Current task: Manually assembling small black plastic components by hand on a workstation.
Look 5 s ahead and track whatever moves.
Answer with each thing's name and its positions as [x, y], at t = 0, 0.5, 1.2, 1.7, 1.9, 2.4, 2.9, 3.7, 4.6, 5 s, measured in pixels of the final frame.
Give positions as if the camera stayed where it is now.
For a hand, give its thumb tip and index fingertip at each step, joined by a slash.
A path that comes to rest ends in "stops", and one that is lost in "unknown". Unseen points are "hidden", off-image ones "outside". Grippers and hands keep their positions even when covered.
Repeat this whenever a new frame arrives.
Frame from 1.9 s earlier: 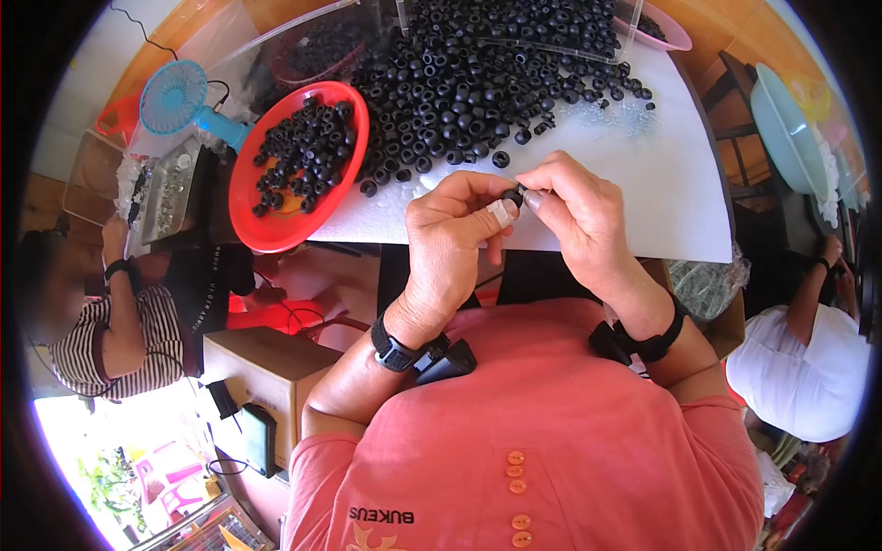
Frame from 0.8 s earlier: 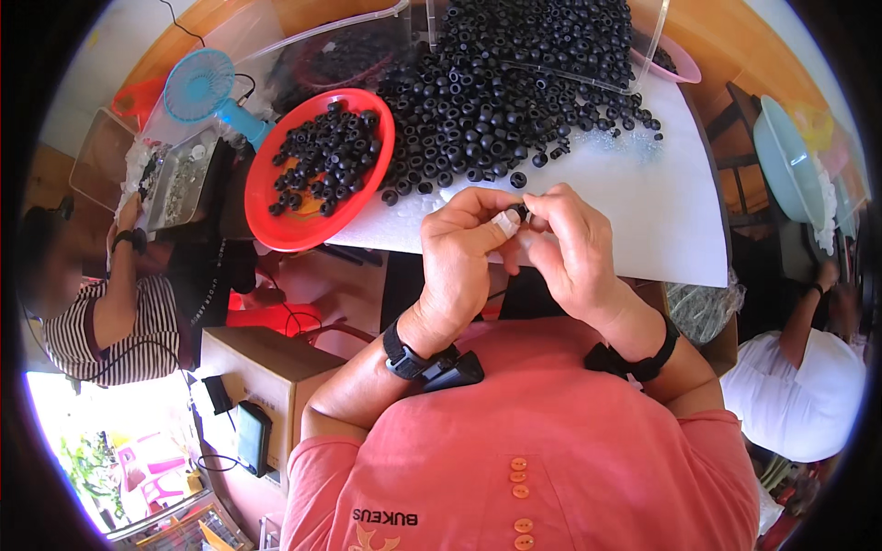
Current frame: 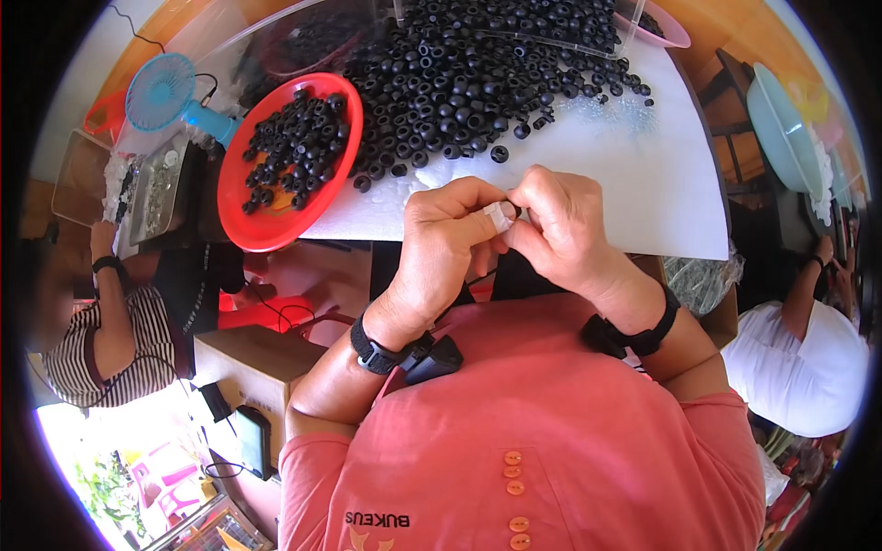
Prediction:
round black plastic shell: [499, 154] [499, 154] hidden hidden hidden [481, 184] [516, 195] [523, 189] [514, 184] [513, 187]
left hand: [507, 204]/[512, 211] [319, 152]/[313, 135] [496, 163]/[495, 153] [479, 167]/[475, 162] [492, 188]/[498, 175] [475, 186]/[478, 172] [511, 192]/[515, 183] [512, 185]/[523, 177] [501, 185]/[514, 173] [503, 188]/[515, 175]
right hand: [505, 215]/[529, 208] [607, 142]/[605, 134] [600, 167]/[603, 159] [602, 166]/[604, 163] [604, 173]/[610, 167] [585, 185]/[593, 183] [538, 184]/[551, 186] [552, 163]/[558, 166] [567, 128]/[558, 127] [570, 142]/[568, 137]

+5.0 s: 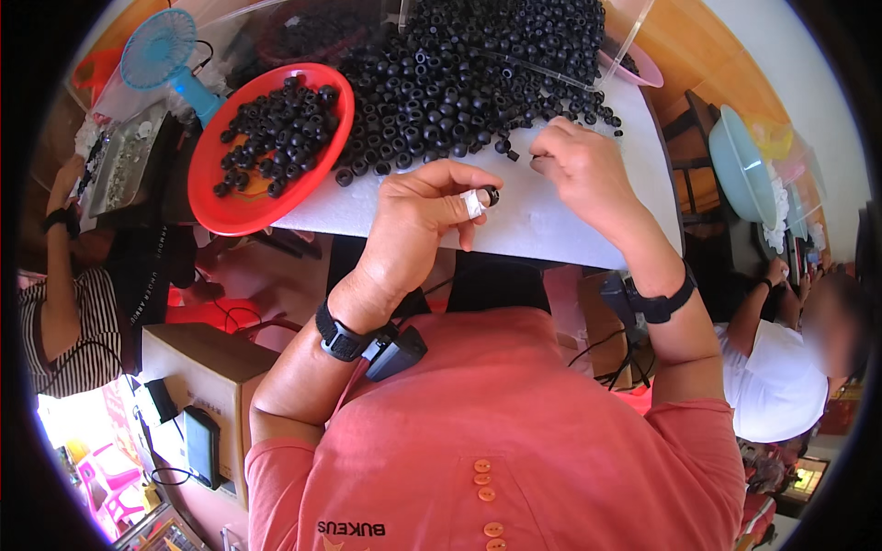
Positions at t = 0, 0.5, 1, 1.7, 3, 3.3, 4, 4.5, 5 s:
round black plastic shell: [491, 196] [488, 194] [503, 195] [501, 202] [503, 198] [502, 199] [498, 203] [502, 210] [505, 203]
small black plastic plunger: hidden hidden [533, 183] [513, 191] [511, 187] [509, 190] stops
left hand: [482, 195]/[493, 185] [480, 191]/[490, 181] [494, 195]/[503, 185] [494, 200]/[499, 193] [499, 197]/[501, 193] [499, 198]/[501, 195] stops
right hand: [544, 161]/[542, 156] [569, 175]/[574, 172] [540, 189]/[549, 178] [519, 195]/[523, 188] [519, 189]/[517, 185] [516, 190]/[514, 188] [521, 204]/[519, 194] [523, 212]/[526, 204] [523, 202]/[526, 195]

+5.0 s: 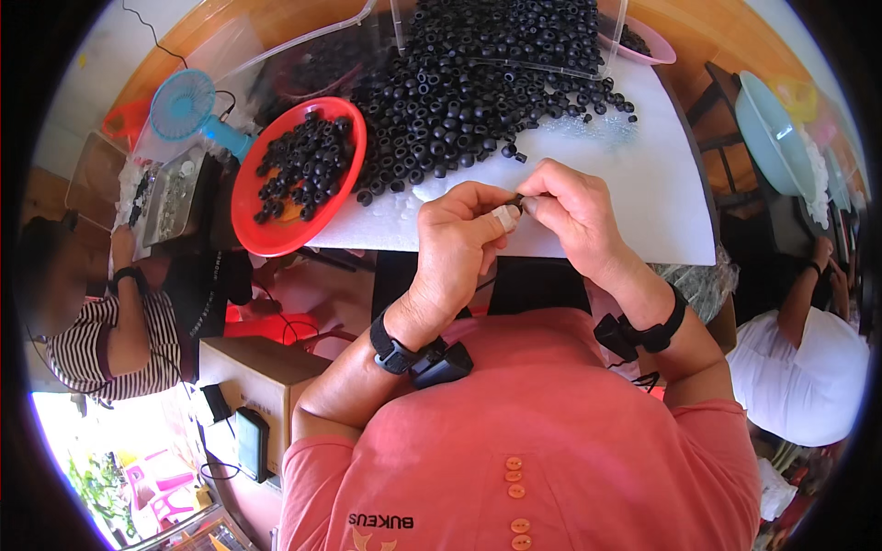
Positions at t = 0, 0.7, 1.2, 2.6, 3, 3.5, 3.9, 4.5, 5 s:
round black plastic shell: [517, 205] [506, 205] [506, 203] [520, 215] [519, 222] [520, 229] [522, 214] hidden hidden
left hand: [511, 208]/[511, 202] [505, 209]/[507, 202] [501, 205]/[505, 198] [508, 216]/[515, 228] [510, 222]/[517, 229] [510, 227]/[515, 237] [507, 224]/[508, 226] [486, 229]/[514, 213] [503, 219]/[516, 207]
right hand: [535, 203]/[535, 196] [530, 201]/[525, 194] [525, 213]/[522, 199] [515, 232]/[535, 210] [509, 235]/[533, 221] [507, 243]/[535, 228] [503, 235]/[533, 206] [523, 224]/[529, 209] [526, 215]/[536, 206]

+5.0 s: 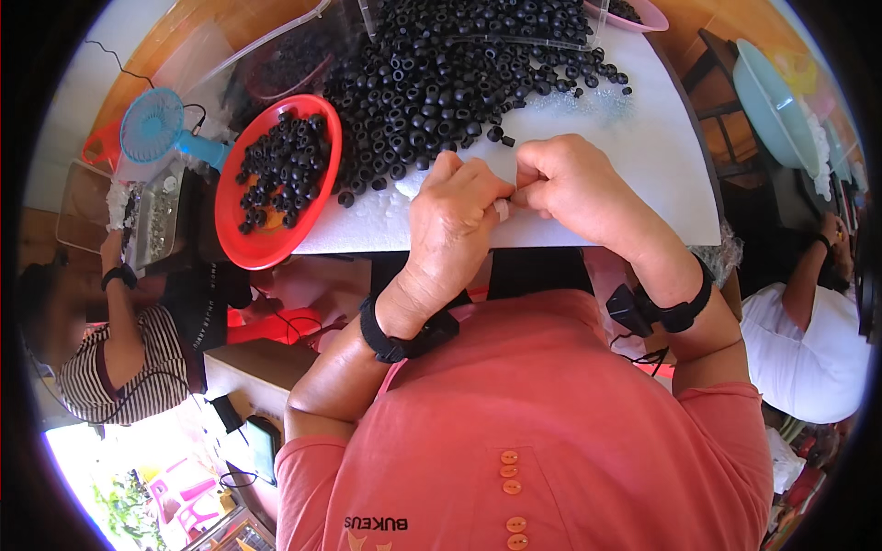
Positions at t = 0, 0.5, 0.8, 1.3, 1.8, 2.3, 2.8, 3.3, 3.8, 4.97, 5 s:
left hand: [493, 207]/[506, 194] [489, 211]/[506, 196] [506, 215]/[501, 204] [370, 175]/[362, 146] [495, 189]/[509, 157] [534, 167]/[547, 133] [485, 200]/[504, 171] [451, 201]/[465, 174] [321, 235]/[322, 202] [351, 349]/[360, 344] [351, 347]/[360, 342]
right hand: [518, 201]/[528, 192] [520, 198]/[524, 192] [524, 201]/[529, 193] [559, 149]/[562, 116] [556, 175]/[556, 131] [593, 163]/[588, 139] [580, 174]/[578, 156] [562, 163]/[557, 151] [579, 156]/[576, 145] [587, 171]/[585, 165] [577, 170]/[574, 162]

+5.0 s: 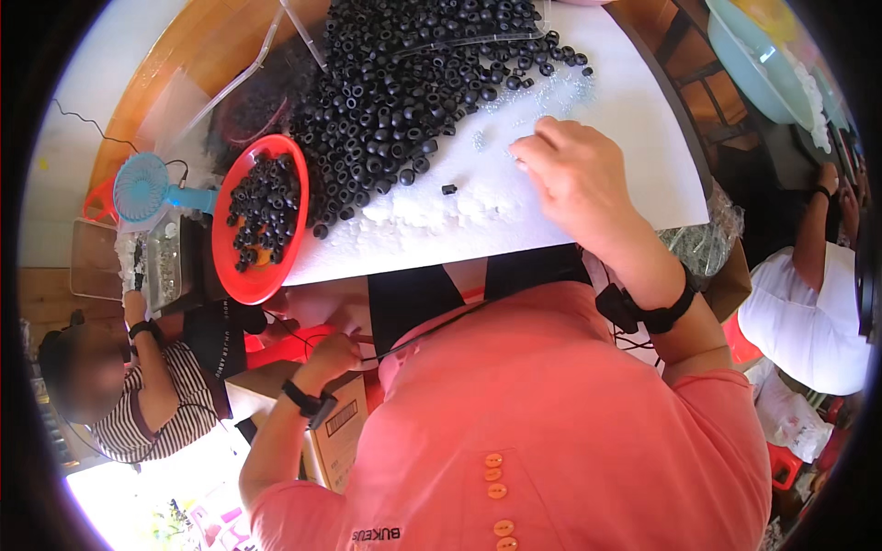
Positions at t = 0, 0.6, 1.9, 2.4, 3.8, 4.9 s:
left hand: [359, 359]/[367, 353] [391, 341]/[399, 333] [397, 176]/[397, 169] [408, 181]/[407, 172] [425, 205]/[422, 183] [479, 192]/[474, 182]
right hand: [539, 167]/[533, 160] [518, 168]/[518, 162] [521, 165]/[509, 166] [519, 171]/[518, 169] [483, 179]/[481, 172] [495, 167]/[488, 159]

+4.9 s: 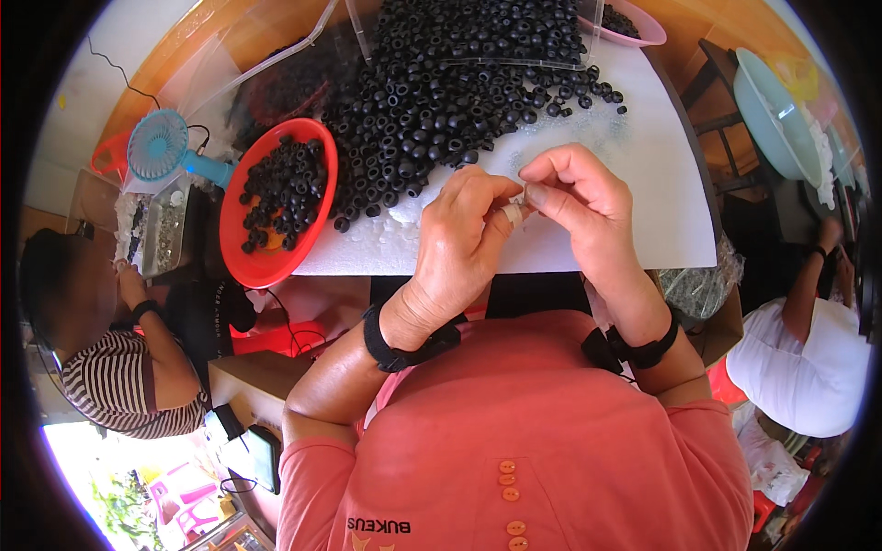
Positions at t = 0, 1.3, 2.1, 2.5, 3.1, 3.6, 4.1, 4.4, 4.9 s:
tiny metal spring: [522, 194] [533, 189] [543, 203] [542, 204] hidden hidden hidden [563, 189] hidden
left hand: [514, 209]/[512, 198] [522, 201]/[526, 209] [537, 211]/[532, 206] [534, 214]/[528, 206] [532, 222]/[527, 214] [537, 227]/[533, 226] [542, 231]/[545, 235] [533, 216]/[527, 210] [528, 201]/[532, 225]
right hand: [534, 187]/[529, 178] [547, 191]/[543, 171] [553, 192]/[556, 174] [550, 201]/[552, 181] [549, 207]/[554, 183] [553, 207]/[569, 183] [559, 208]/[577, 183] [575, 186]/[595, 170] [551, 202]/[558, 185]

